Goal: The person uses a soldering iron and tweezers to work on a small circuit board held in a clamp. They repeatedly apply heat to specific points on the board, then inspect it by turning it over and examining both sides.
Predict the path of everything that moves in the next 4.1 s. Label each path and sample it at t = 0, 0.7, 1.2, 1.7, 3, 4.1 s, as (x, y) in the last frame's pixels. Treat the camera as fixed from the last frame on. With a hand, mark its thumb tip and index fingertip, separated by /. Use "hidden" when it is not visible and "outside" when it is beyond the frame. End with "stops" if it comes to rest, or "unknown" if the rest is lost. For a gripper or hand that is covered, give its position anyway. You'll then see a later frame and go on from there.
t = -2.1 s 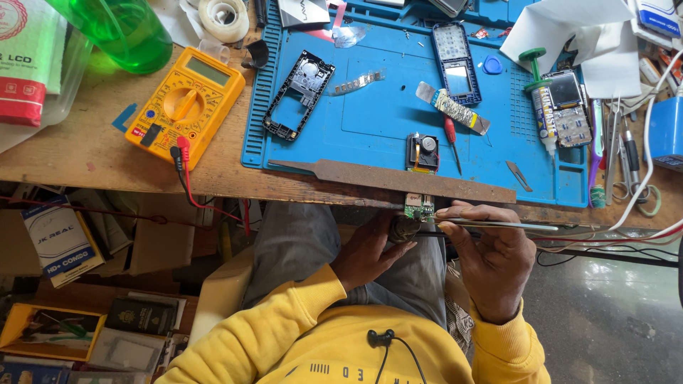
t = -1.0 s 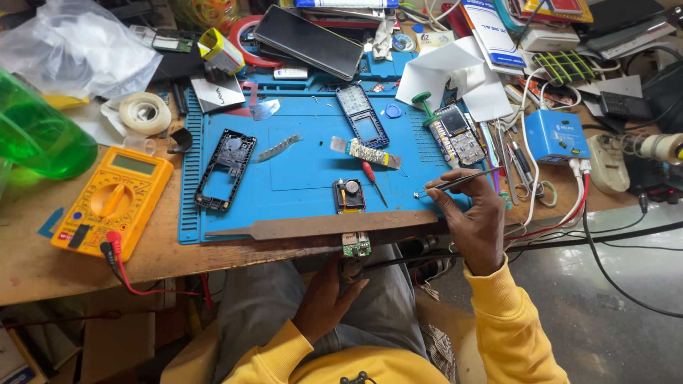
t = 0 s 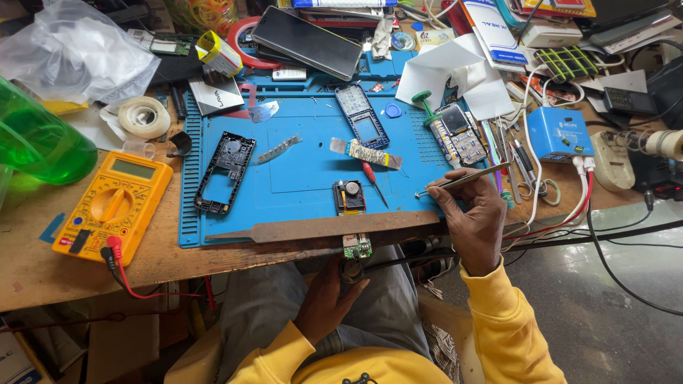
long metal tweezers: (465, 178) (473, 180) (437, 256) (425, 258) (416, 256) (405, 254)
tiny silver charging connector: (417, 195) (421, 194) (380, 254) (374, 253) (371, 252) (367, 252)
left hand: (366, 282)/(355, 263) (368, 284)/(353, 258) (366, 279)/(351, 256) (365, 279)/(350, 254) stops
right hand: (433, 191)/(448, 176) (437, 186)/(455, 179) (397, 259)/(418, 247) (382, 261)/(399, 248) (376, 259)/(389, 246) (369, 259)/(379, 245)

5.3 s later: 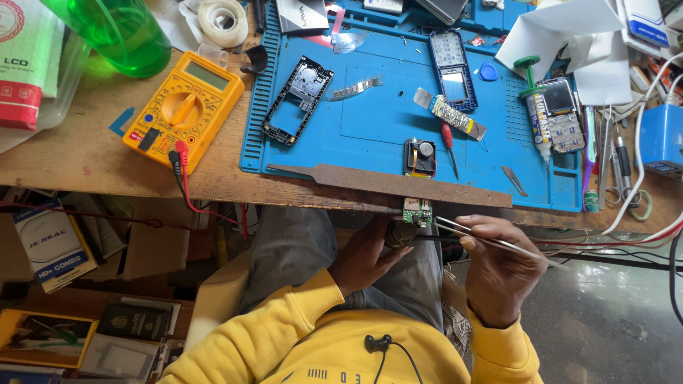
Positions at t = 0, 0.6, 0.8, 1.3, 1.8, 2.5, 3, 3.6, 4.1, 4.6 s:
right hand: (463, 238)/(478, 231) (458, 233)/(471, 219) stops

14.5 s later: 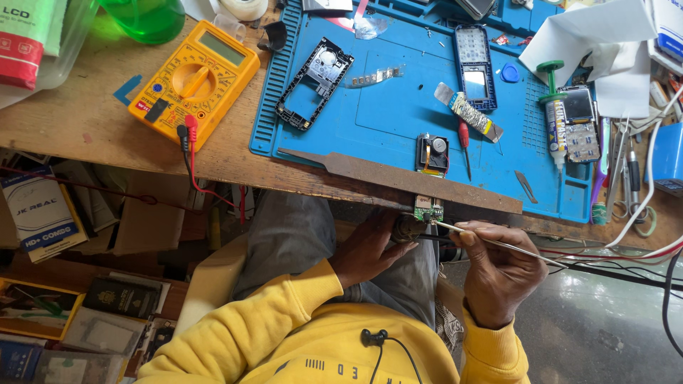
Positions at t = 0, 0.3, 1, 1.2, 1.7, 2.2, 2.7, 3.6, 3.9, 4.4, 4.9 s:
long metal tweezers: (501, 244) (501, 245) (497, 240) (498, 238) (515, 250) (504, 257) (502, 254) (491, 247) (490, 247) (490, 246) (497, 244)
hot air soldering handpiece with black cord: (407, 228) (407, 228) (407, 228) (407, 228) (405, 230) (398, 237) (396, 238) (398, 234) stops
left hand: (414, 245)/(405, 219) (414, 245)/(405, 218) (415, 245)/(402, 220) (414, 245)/(401, 219) (415, 245)/(406, 221) (412, 250)/(408, 239) (412, 247)/(407, 237) (411, 248)/(401, 224) stops
right hand: (467, 232)/(479, 230) (466, 233)/(480, 232) (469, 232)/(479, 228) (469, 231)/(479, 227) (482, 242)/(495, 238) (464, 248)/(485, 238) (463, 243)/(479, 236) (456, 240)/(470, 235) (454, 239)/(468, 233) (455, 237)/(469, 232) (460, 240)/(476, 231)

